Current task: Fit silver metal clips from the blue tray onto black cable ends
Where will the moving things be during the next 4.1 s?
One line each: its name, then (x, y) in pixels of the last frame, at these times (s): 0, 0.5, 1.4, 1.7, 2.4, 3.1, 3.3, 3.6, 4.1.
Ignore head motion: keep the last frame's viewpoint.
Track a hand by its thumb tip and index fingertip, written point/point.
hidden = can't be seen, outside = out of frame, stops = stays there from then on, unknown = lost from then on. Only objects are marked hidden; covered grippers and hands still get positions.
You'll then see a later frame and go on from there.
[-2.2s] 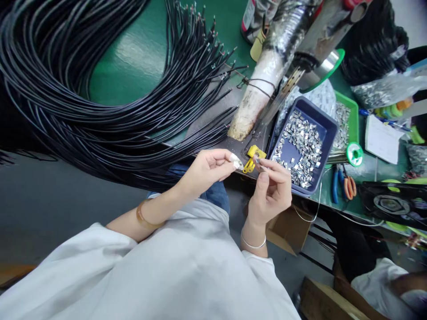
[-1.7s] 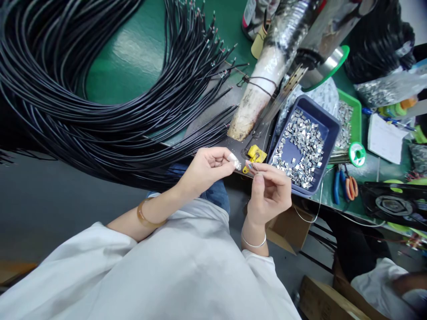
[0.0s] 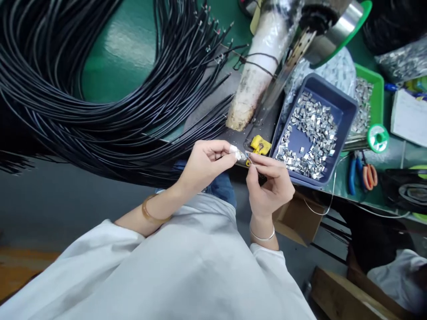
black cable: (223, 154) (224, 151) (223, 153) (223, 151) (226, 144) (226, 146) stops
silver metal clip: (244, 156) (245, 153) (244, 157) (244, 152) (247, 145) stops
left hand: (242, 159)/(241, 163) (246, 158)/(241, 159) (243, 160)/(242, 161) (241, 156)/(240, 160) (243, 146)/(245, 149) (242, 150)/(240, 153) stops
right hand: (251, 167)/(252, 169) (248, 163)/(247, 167) (249, 164)/(252, 164) (249, 162)/(251, 162) (249, 156)/(251, 158) (248, 155)/(249, 157) (248, 155)/(249, 156) (249, 153)/(248, 154) (246, 158)/(248, 161)

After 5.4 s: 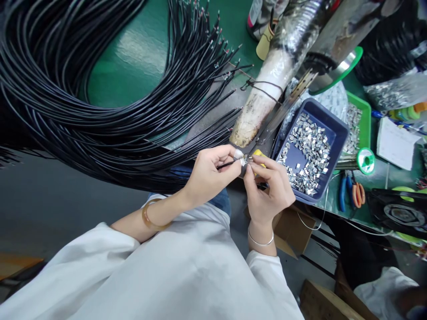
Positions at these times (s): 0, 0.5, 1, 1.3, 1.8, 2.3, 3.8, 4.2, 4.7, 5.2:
black cable: (226, 164) (226, 165) (226, 167) (226, 166) (226, 169) (220, 175) (223, 167) (223, 164) (222, 164) (220, 191)
silver metal clip: (248, 160) (248, 160) (248, 161) (248, 161) (248, 164) (247, 170) (246, 163) (246, 158) (246, 158) (236, 195)
left hand: (244, 166)/(240, 167) (243, 164)/(239, 168) (243, 163)/(238, 169) (244, 163)/(239, 167) (244, 168)/(239, 174) (242, 174)/(240, 178) (242, 167)/(239, 169) (242, 161)/(243, 165) (240, 161)/(240, 167) (227, 191)/(229, 194)

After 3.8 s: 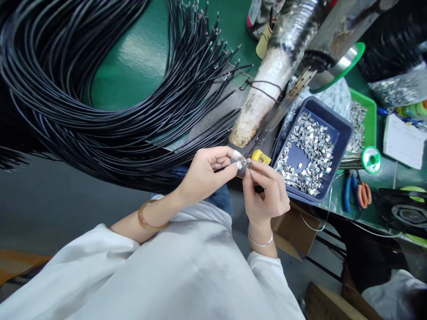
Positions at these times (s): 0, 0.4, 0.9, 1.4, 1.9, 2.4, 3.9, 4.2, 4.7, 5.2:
black cable: (223, 167) (223, 164) (222, 165) (220, 191) hidden hidden hidden hidden hidden hidden
silver metal clip: (246, 163) (246, 158) (245, 158) (237, 195) hidden hidden hidden hidden hidden hidden
black cable: hidden hidden hidden hidden (201, 133) (238, 191) (238, 178) (232, 178) (231, 176) (224, 167)
silver metal clip: hidden hidden hidden hidden (300, 169) (303, 178) (248, 177) (247, 177) (247, 176) (243, 170)
thin solder wire: (320, 229) (319, 229) (319, 225) hidden hidden hidden (319, 239) stops
left hand: (242, 167)/(239, 169) (242, 161)/(243, 165) (240, 161)/(240, 167) (227, 192)/(230, 195) (207, 125)/(206, 129) (240, 197)/(235, 189) (242, 177)/(245, 184) (243, 180)/(240, 190) (241, 177)/(239, 187) (244, 176)/(240, 173)

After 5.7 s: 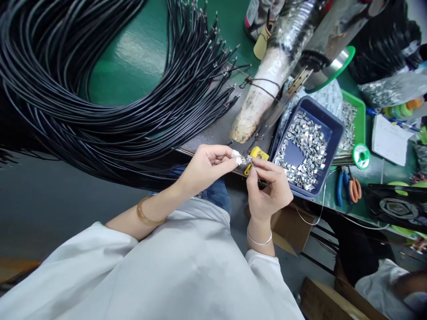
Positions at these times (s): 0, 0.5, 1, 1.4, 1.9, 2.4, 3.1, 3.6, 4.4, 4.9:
silver metal clip: (246, 159) (247, 155) (248, 153) (247, 153) (248, 155) (246, 160) (248, 168) (247, 161) (249, 156) (248, 156)
left hand: (246, 165)/(242, 165) (246, 162)/(244, 162) (251, 158)/(245, 160) (245, 159)/(240, 161) (246, 158)/(238, 163) (244, 166)/(239, 168) (242, 170)/(238, 175) (241, 163)/(239, 167) (243, 158)/(244, 162) (243, 159)/(242, 163)
right hand: (250, 170)/(251, 171) (248, 165)/(249, 168) (248, 164)/(250, 165) (248, 166)/(250, 167) (249, 165)/(249, 164) (250, 168)/(252, 168) (257, 174)/(255, 166) (272, 177)/(286, 167) (248, 164)/(249, 164) (247, 165)/(248, 164)

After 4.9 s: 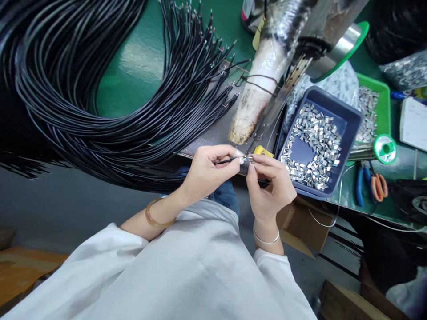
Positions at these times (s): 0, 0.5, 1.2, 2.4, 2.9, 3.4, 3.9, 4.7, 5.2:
black cable: (225, 161) (221, 184) (193, 177) hidden hidden hidden hidden hidden hidden
silver metal clip: (248, 157) (241, 189) hidden hidden hidden hidden hidden hidden hidden
black cable: hidden hidden hidden (229, 171) (238, 177) (225, 168) (224, 162) stops
silver metal clip: hidden hidden (299, 167) (246, 169) (250, 175) (243, 169) (245, 161) (248, 156) (247, 157)
thin solder wire: (330, 226) hidden hidden (338, 242) (336, 241) (329, 239) (326, 233) (328, 228) (327, 229)
left hand: (243, 161)/(243, 165) (232, 183)/(233, 180) (193, 174)/(197, 173) (246, 180)/(242, 179) (244, 178)/(246, 180) (242, 172)/(238, 170) (244, 165)/(240, 165) (244, 159)/(243, 162) (243, 161)/(242, 164)
right hand: (249, 166)/(249, 166) (342, 184)/(349, 181) (305, 164)/(304, 164) (249, 173)/(247, 173) (252, 177)/(250, 178) (263, 176)/(262, 172) (249, 171)/(249, 173) stops

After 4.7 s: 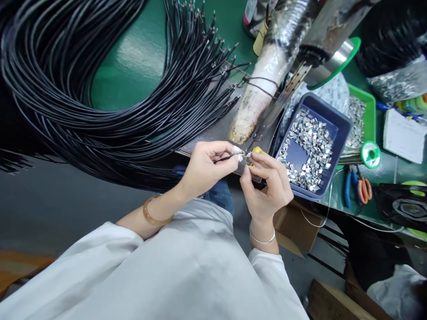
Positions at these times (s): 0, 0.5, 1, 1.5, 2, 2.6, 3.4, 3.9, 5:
black cable: (225, 157) (224, 159) (225, 160) (225, 157) (225, 160) (223, 163) (221, 174) (221, 166) (218, 178)
silver metal clip: (247, 156) (246, 156) (247, 158) (248, 156) (248, 157) (249, 161) (246, 170) (247, 163) (236, 180)
left hand: (243, 158)/(242, 161) (243, 160)/(241, 163) (242, 163)/(242, 166) (243, 160)/(243, 163) (243, 163)/(246, 165) (241, 166)/(245, 168) (238, 178)/(243, 180) (238, 168)/(241, 170) (233, 178)/(234, 180)
right hand: (246, 168)/(246, 169) (246, 168)/(246, 170) (246, 169)/(247, 170) (247, 166)/(247, 166) (247, 166)/(247, 166) (248, 167)/(250, 168) (243, 174)/(243, 175) (257, 172)/(262, 171) (324, 196)/(347, 193)

